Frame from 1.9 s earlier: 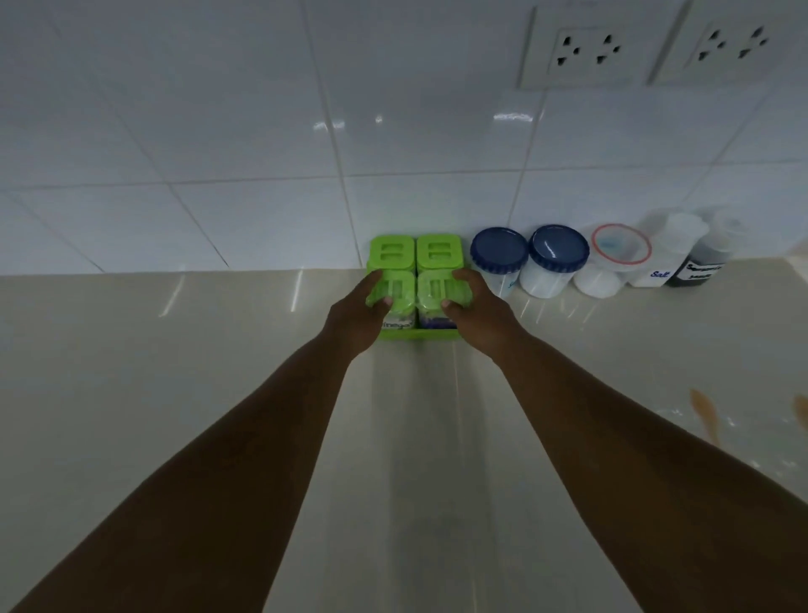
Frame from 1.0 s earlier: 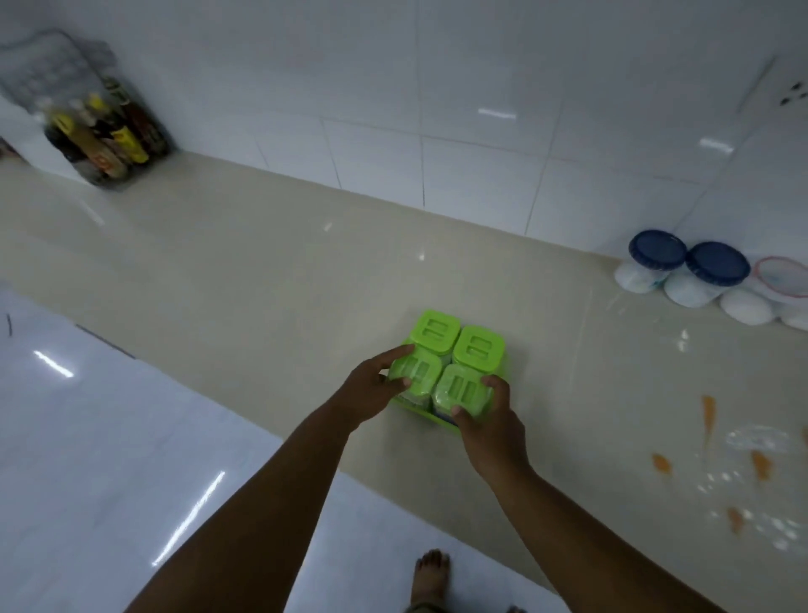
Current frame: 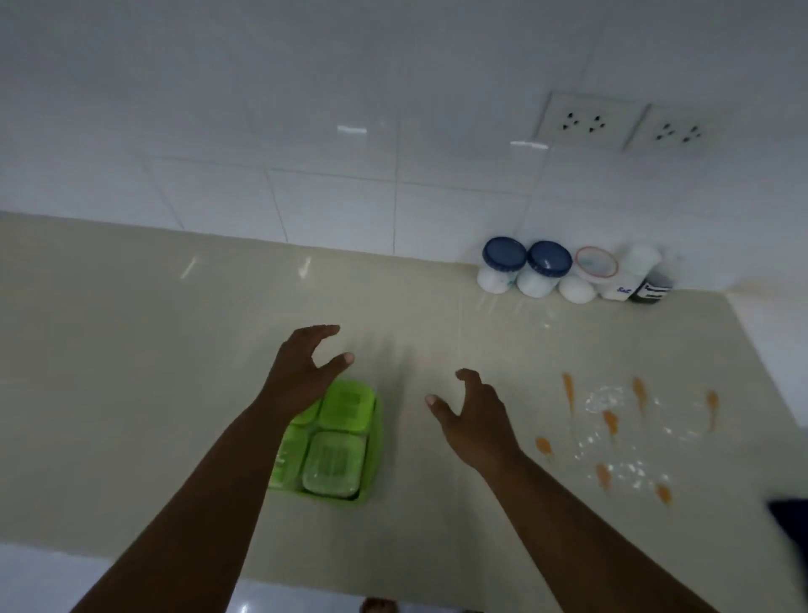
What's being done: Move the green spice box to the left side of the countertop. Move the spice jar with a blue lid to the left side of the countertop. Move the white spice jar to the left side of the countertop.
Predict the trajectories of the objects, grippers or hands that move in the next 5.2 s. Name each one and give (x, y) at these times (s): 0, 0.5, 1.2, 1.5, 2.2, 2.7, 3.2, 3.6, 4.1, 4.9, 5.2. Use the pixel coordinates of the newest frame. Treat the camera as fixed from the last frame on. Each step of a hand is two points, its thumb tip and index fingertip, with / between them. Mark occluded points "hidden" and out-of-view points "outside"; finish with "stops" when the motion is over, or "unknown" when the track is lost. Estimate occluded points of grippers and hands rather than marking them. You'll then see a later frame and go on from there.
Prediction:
blue-lidded spice jar: (501, 263) (504, 261) (494, 272) (408, 308) (320, 351) (310, 353) stops
blue-lidded spice jar: (544, 268) (548, 265) (529, 277) (456, 317) (358, 352) (366, 353) stops
white jar with red-rimmed lid: (588, 273) (588, 273) (588, 273) (588, 273) (588, 273) (588, 273) (588, 273) (600, 268) (554, 285) (335, 298) (337, 300)
white salt bottle: (630, 273) (630, 273) (630, 273) (630, 273) (630, 273) (630, 273) (630, 273) (623, 276) (594, 295) (368, 304) (365, 302)
left hand: (351, 359)/(341, 331) (512, 276)/(495, 253) (503, 286)/(490, 255) (423, 322)/(405, 281) (322, 370)/(315, 329) (350, 343)/(336, 309) (555, 287)/(534, 270) (619, 280)/(600, 247) (565, 308)/(552, 258) (347, 316)/(323, 272) (348, 319)/(325, 275)
right hand: (430, 394)/(457, 371) (552, 278)/(568, 267) (528, 301)/(542, 265) (448, 332)/(464, 290) (356, 380)/(361, 331) (372, 356)/(384, 314) (612, 288)/(610, 288) (639, 268)/(642, 250) (603, 304)/(610, 282) (359, 310)/(368, 285) (355, 308)/(364, 284)

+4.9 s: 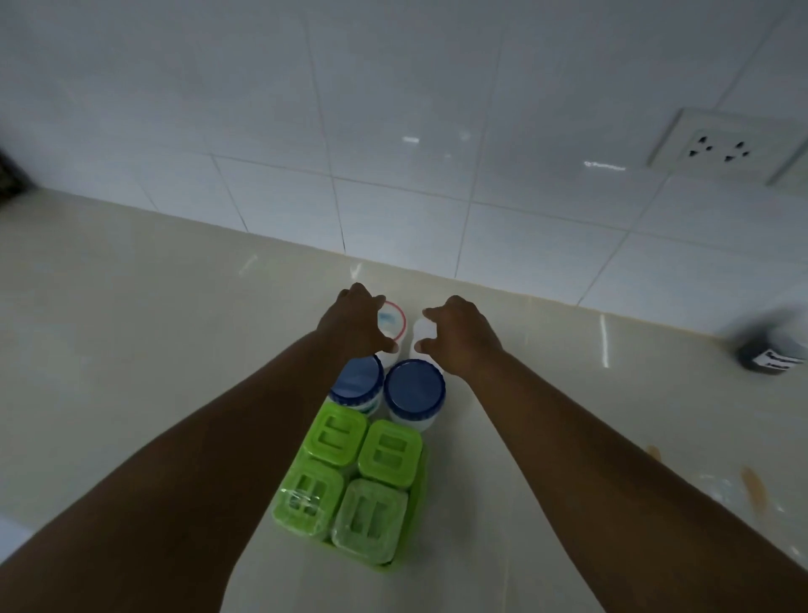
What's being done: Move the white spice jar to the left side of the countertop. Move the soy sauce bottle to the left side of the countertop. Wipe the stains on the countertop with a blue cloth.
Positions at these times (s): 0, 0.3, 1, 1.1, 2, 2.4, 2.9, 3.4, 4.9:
soy sauce bottle: (773, 349) (773, 349) (773, 349) (773, 349) (773, 344) (701, 334) (473, 312) (436, 315) hidden
left hand: (400, 346)/(380, 293) (400, 349)/(381, 296) (467, 341)/(463, 298) (512, 362)/(504, 324) (596, 410)/(576, 384) (571, 429)/(544, 393) (533, 463)/(511, 417) (531, 462)/(509, 417) outside
right hand: (416, 342)/(428, 315) (410, 340)/(423, 313) (498, 339)/(513, 316) (559, 347)/(568, 332) (801, 340)/outside (721, 342)/(745, 312) (484, 311)/(476, 282) (443, 310)/(424, 283) outside

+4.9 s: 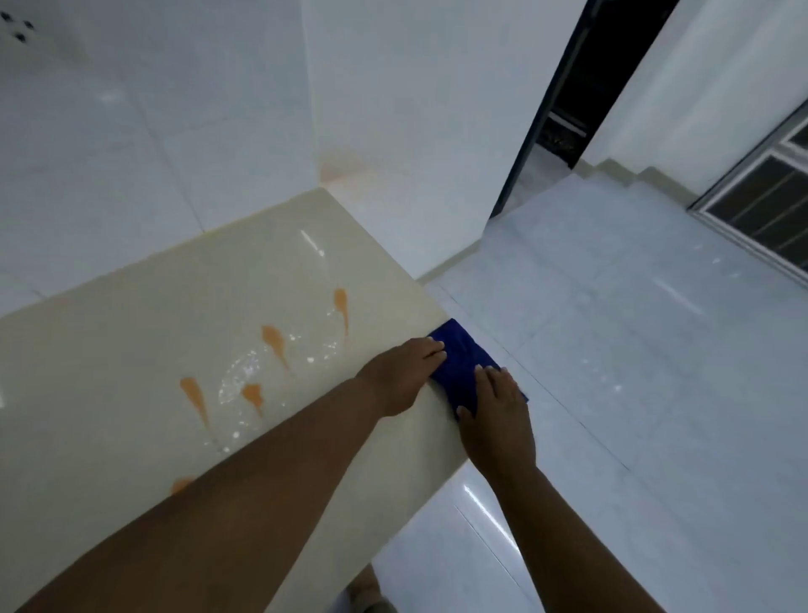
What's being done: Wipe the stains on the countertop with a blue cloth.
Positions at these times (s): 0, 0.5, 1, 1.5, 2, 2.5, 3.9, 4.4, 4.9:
blue cloth: (467, 363) (475, 365) (355, 374) (180, 559) (185, 555) (175, 469) (203, 391) (328, 514) (238, 323)
left hand: (422, 370)/(443, 340) (428, 379)/(443, 358) (293, 391)/(313, 369) outside/(138, 593) outside/(71, 583) (106, 558)/(70, 525) (90, 523)/(79, 505) (145, 480)/(118, 463) (145, 478)/(119, 463)
right hand: (461, 410)/(480, 372) (483, 427)/(478, 399) (394, 391)/(377, 372) (222, 590)/(209, 566) outside/(99, 606) (152, 495)/(102, 480) (189, 406)/(190, 362) (349, 514)/(304, 511) (238, 330)/(233, 297)

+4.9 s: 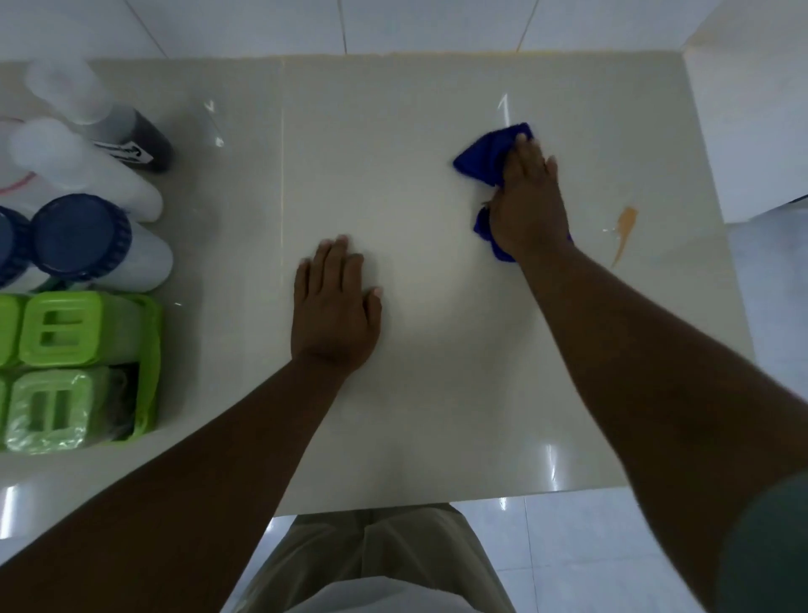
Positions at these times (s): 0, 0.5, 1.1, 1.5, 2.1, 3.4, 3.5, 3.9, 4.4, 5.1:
blue cloth: (502, 183) (521, 414) (544, 170) (550, 327) (578, 241) (657, 208) (671, 209) (703, 356) (686, 415) (687, 348)
left hand: (370, 289)/(353, 260) (381, 285)/(367, 258) (427, 282)/(406, 245) (428, 281)/(403, 251) (483, 279)/(458, 237) (536, 291)/(518, 249) (536, 291)/(519, 249) (536, 292)/(519, 250) (536, 293)/(519, 252) (512, 304)/(496, 256)
right hand: (502, 193)/(517, 150) (539, 441)/(520, 395) (554, 175)/(563, 135) (561, 351)/(573, 309) (612, 253)/(598, 220) (697, 225)/(703, 187) (713, 227)/(725, 190) (744, 385)/(761, 340) (698, 430)/(708, 381) (689, 369)/(736, 328)

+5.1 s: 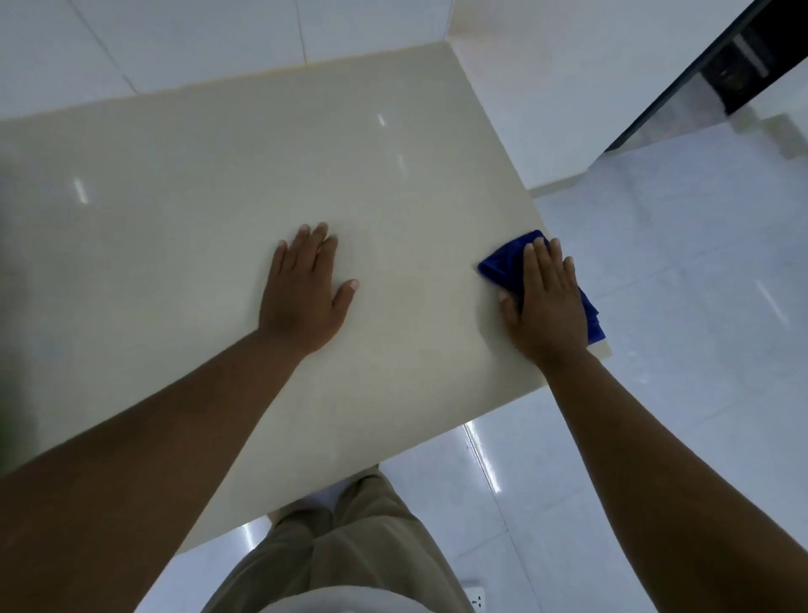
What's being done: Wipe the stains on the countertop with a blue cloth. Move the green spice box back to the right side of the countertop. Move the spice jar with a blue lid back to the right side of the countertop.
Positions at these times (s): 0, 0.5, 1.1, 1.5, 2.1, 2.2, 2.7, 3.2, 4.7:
green spice box: outside outside outside outside (108, 337) (94, 289) (36, 151) (23, 139) outside
blue cloth: (533, 281) (549, 283) stops
left hand: (349, 281)/(328, 244) (147, 352)/(110, 307) outside outside outside outside outside outside outside
right hand: (512, 293)/(533, 248) (224, 322)/(229, 273) outside outside (77, 384)/(49, 301) (69, 325)/(50, 240) (21, 160)/(22, 98) (26, 139)/(21, 82) outside

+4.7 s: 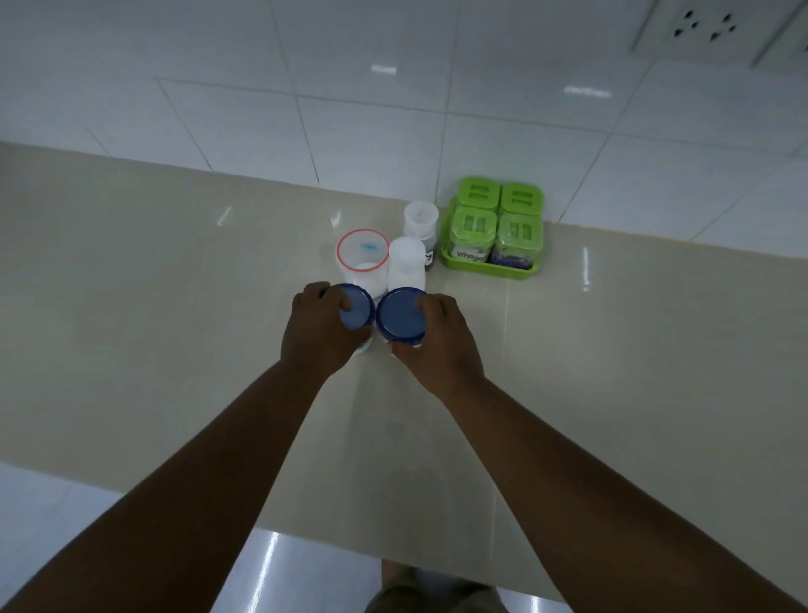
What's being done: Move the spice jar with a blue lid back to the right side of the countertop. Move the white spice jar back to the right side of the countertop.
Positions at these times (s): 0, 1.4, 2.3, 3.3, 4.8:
blue-lidded spice jar: (352, 313) (577, 219) (570, 218) stops
blue-lidded spice jar: (403, 316) (626, 225) stops
white jar with red-rimmed lid: (362, 258) (362, 258) hidden (484, 299) (698, 233)
white salt bottle: (407, 262) (407, 262) (408, 270) (557, 323) (720, 237)
left hand: (370, 339)/(346, 312) (592, 225)/(582, 200) (411, 237)/(413, 225) (491, 320)/(474, 277) (708, 244)/(689, 218)
right hand: (390, 348)/(417, 302) (614, 234)/(643, 206) (473, 269)/(479, 245) (573, 318)/(592, 282) (752, 225)/(765, 192)

